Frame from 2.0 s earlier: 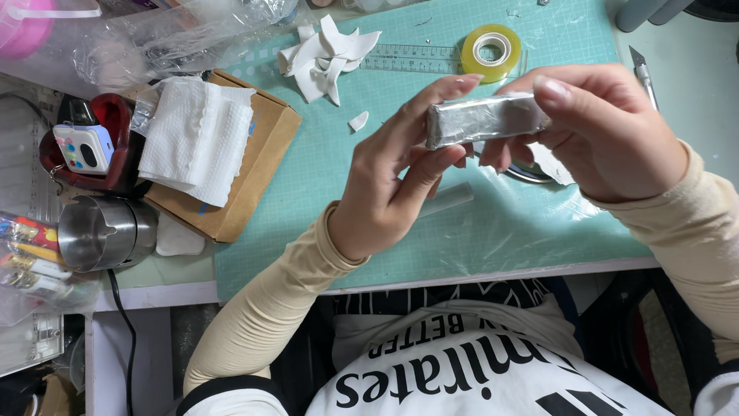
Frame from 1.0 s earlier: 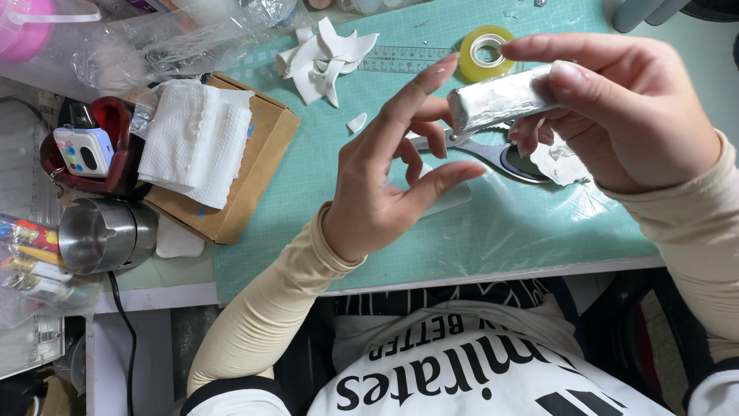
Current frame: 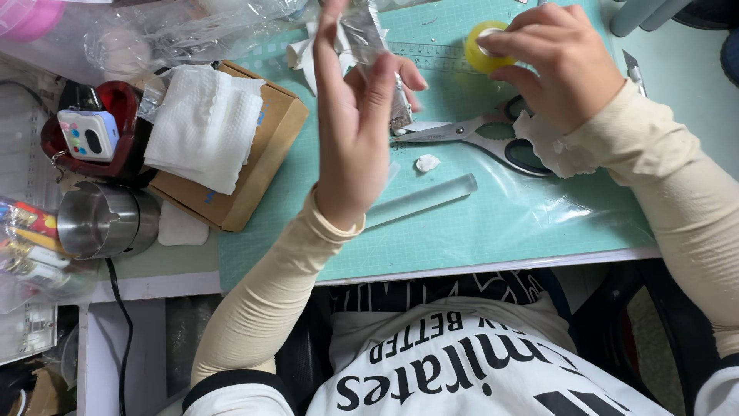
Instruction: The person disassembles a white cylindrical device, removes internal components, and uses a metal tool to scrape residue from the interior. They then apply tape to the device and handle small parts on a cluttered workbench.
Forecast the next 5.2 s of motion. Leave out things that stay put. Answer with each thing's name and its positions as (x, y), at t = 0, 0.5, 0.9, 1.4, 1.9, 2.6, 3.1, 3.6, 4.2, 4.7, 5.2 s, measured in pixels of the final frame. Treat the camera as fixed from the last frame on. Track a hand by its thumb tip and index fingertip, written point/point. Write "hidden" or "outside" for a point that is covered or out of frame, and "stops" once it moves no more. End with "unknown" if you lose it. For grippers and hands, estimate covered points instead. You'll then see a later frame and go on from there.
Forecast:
foil-wrapped red lighter: (376, 64) (385, 62) (365, 61) (374, 257) (374, 141) (375, 14) (387, 58) (448, 92) (459, 162) (462, 135) (483, 152)
yellow tape roll: (491, 46) (480, 97) (509, 112) (670, 183) (584, 104) (523, 48) (517, 55) stops
left hand: (384, 54)/(359, 2) (459, 105)/(437, 82) (443, 111)/(430, 102) (441, 233)/(375, 208) (415, 157)/(375, 146) (453, 66)/(429, 67) (460, 102)/(445, 95) (451, 112)/(449, 29) (449, 117)/(493, 77) (477, 146)/(467, 82) (486, 165)/(501, 89)
right hand: (493, 79)/(479, 47) (503, 133)/(521, 66) (498, 150)/(511, 73) (470, 168)/(461, 107) (384, 200)/(381, 150) (506, 76)/outside (480, 110)/(477, 101) (563, 61)/(609, 17) (503, 144)/outside (529, 128)/outside (529, 129)/(555, 103)

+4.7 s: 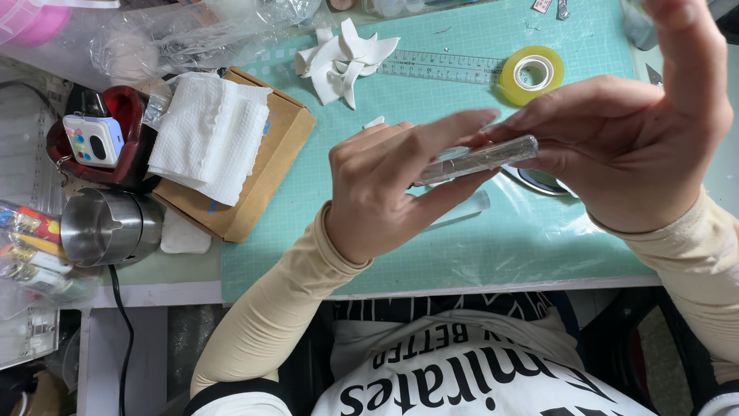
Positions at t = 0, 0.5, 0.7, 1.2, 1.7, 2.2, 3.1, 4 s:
foil-wrapped red lighter: (473, 161) (494, 178) (483, 159) (480, 157) (480, 166) (483, 204) (484, 186) (483, 167)
strip of clear tape: hidden hidden (603, 118) (515, 173) (515, 161) (512, 189) hidden hidden
left hand: (489, 174)/(482, 113) (497, 194)/(516, 115) (488, 169)/(495, 112) (500, 192)/(488, 128) (500, 190)/(487, 140) (472, 176)/(504, 208) (511, 212)/(510, 187) (497, 180)/(489, 179)
right hand: (543, 152)/(672, 3) (544, 156)/(572, 131) (555, 142)/(574, 129) (537, 151)/(541, 146) (528, 153)/(538, 149) (515, 175)/(531, 167) (517, 191)/(527, 186) (526, 189)/(507, 156)

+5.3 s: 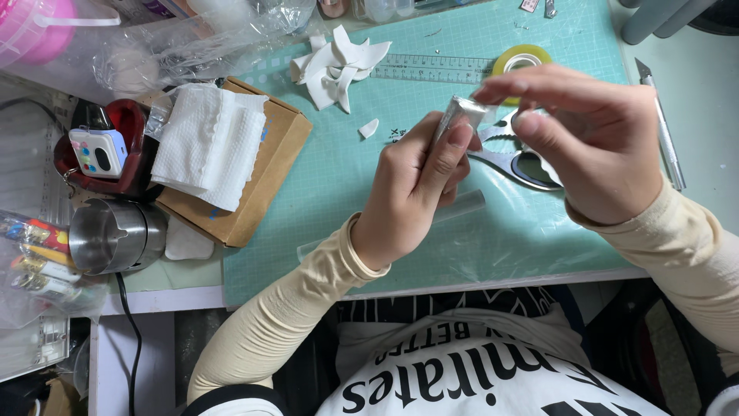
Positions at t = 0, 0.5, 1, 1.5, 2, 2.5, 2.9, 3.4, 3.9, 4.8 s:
foil-wrapped red lighter: (456, 129) (490, 199) (482, 175) (485, 163) (489, 114) (498, 120) (502, 124) (502, 127) (520, 106) (498, 128)
left hand: (462, 138)/(478, 160) (490, 187)/(499, 233) (474, 163)/(496, 203) (458, 154)/(495, 181) (468, 154)/(452, 89) (466, 174)/(449, 92) (445, 139)/(425, 135) (436, 138)/(420, 141) (404, 123)/(397, 136) (429, 135)/(420, 136)
right hand: (517, 126)/(498, 93) (530, 215)/(501, 138) (510, 168)/(511, 148) (517, 145)/(510, 88) (541, 98)/(539, 70) (553, 121)/(560, 77) (549, 123)/(558, 93) (550, 125)/(561, 90) (596, 93)/(613, 45) (506, 148)/(511, 78)

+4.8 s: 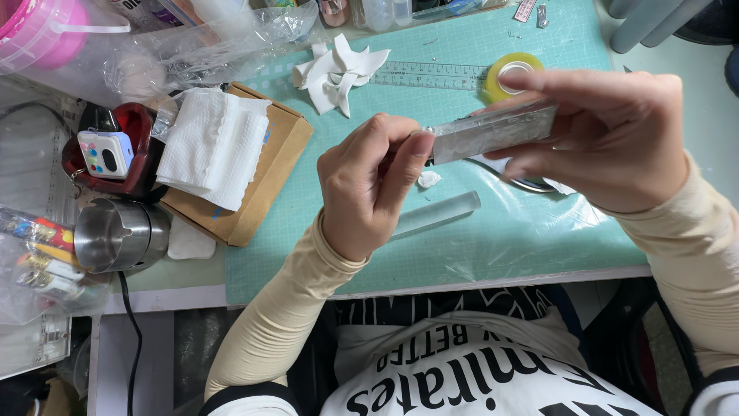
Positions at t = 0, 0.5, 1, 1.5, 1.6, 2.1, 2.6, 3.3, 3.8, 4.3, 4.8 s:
foil-wrapped red lighter: (490, 131) (501, 134) (504, 135) (476, 149) (476, 150) (483, 83) (500, 72) (507, 72) stops
gray-handled scissors: (491, 163) (491, 163) (491, 163) (491, 163) (491, 163) (491, 163) (491, 163) (467, 168) (479, 156) (505, 161) (505, 161)
small round white clay lump: (428, 179) (428, 179) (428, 179) (428, 179) (428, 179) (428, 179) (428, 179) (428, 179) (428, 179) (434, 156) hidden
small white clay strip: (413, 143) (413, 143) (413, 143) (413, 143) (413, 143) (413, 143) (413, 143) (397, 147) (375, 140) (406, 123) hidden
left hand: (425, 137)/(416, 139) (442, 161)/(427, 128) (478, 201)/(444, 113) (468, 172)/(468, 146) (459, 163)/(467, 138) (412, 145)/(412, 126) (395, 158)/(416, 139) (398, 161)/(397, 138) (386, 157)/(371, 141) (415, 144)/(398, 94) (343, 87)/(343, 55)
right hand: (499, 150)/(501, 84) (535, 130)/(536, 102) (554, 132)/(547, 101) (520, 138)/(501, 134) (514, 133)/(492, 134) (511, 89)/(519, 62) (511, 95)/(500, 58) (461, 166)/(458, 138) (457, 156)/(457, 131) (446, 175)/(445, 165) (505, 124)/(491, 102)

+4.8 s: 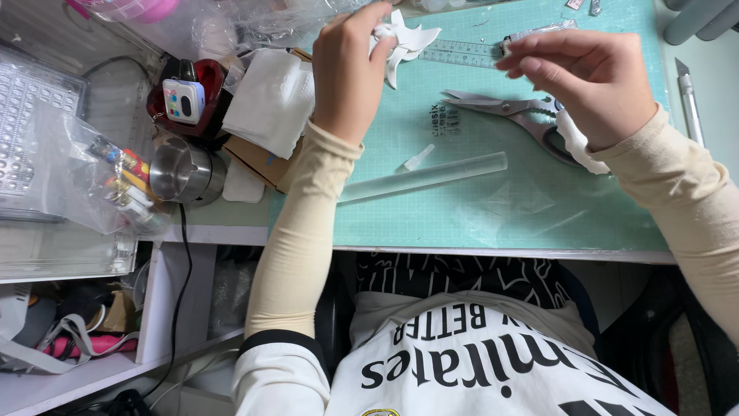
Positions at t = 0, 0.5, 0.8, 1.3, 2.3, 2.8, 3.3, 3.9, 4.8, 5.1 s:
gray-handled scissors: (516, 109) (516, 109) (516, 109) (516, 109) (516, 109) (516, 109) (516, 109) (516, 109) (536, 97) (463, 9)
bunch of white clay scraps: (402, 43) (402, 26) (399, 9) outside (500, 30) (692, 10) (716, 7) outside (734, 4) (735, 3)
left hand: (389, 40)/(392, 9) (405, 40)/(396, 13) outside (412, 1)/outside outside unknown
right hand: (529, 67)/(518, 47) (528, 81)/(511, 69) (543, 61)/(536, 34) (597, 24)/outside outside outside outside outside outside outside

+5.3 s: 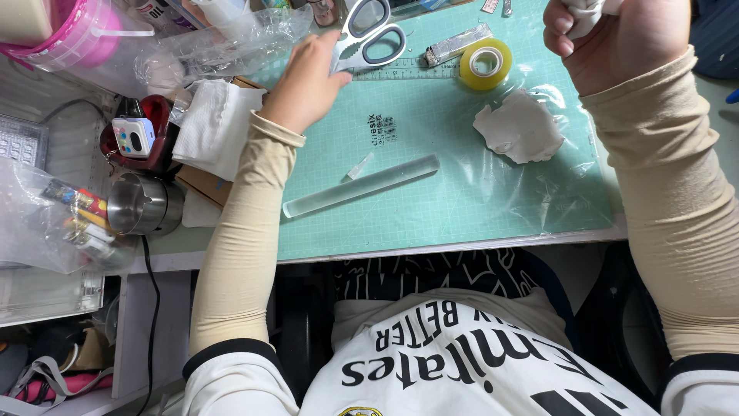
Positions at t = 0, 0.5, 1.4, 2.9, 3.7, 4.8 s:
gray-handled scissors: (346, 54) (352, 71) (353, 81) stops
bunch of white clay scraps: (587, 15) (558, 7) (473, 81) (396, 94) (334, 136) (334, 136)
large white clay slab: (518, 127) (518, 127) (518, 127) (518, 127) (503, 128) (563, 123)
clear acrylic rolling rod: (361, 186) (361, 186) (361, 186) (361, 186) (371, 190) (311, 193)
left hand: (350, 76)/(339, 32) (342, 92)/(351, 58) (454, 73)/(450, 19) (406, 108)/(400, 83) (415, 188)/(413, 151) (495, 197)/(499, 163)
right hand: outside/(598, 16) outside (529, 22)/(493, 17) (521, 145)/(509, 102) (498, 161)/(494, 112) (639, 50)/(575, 75)

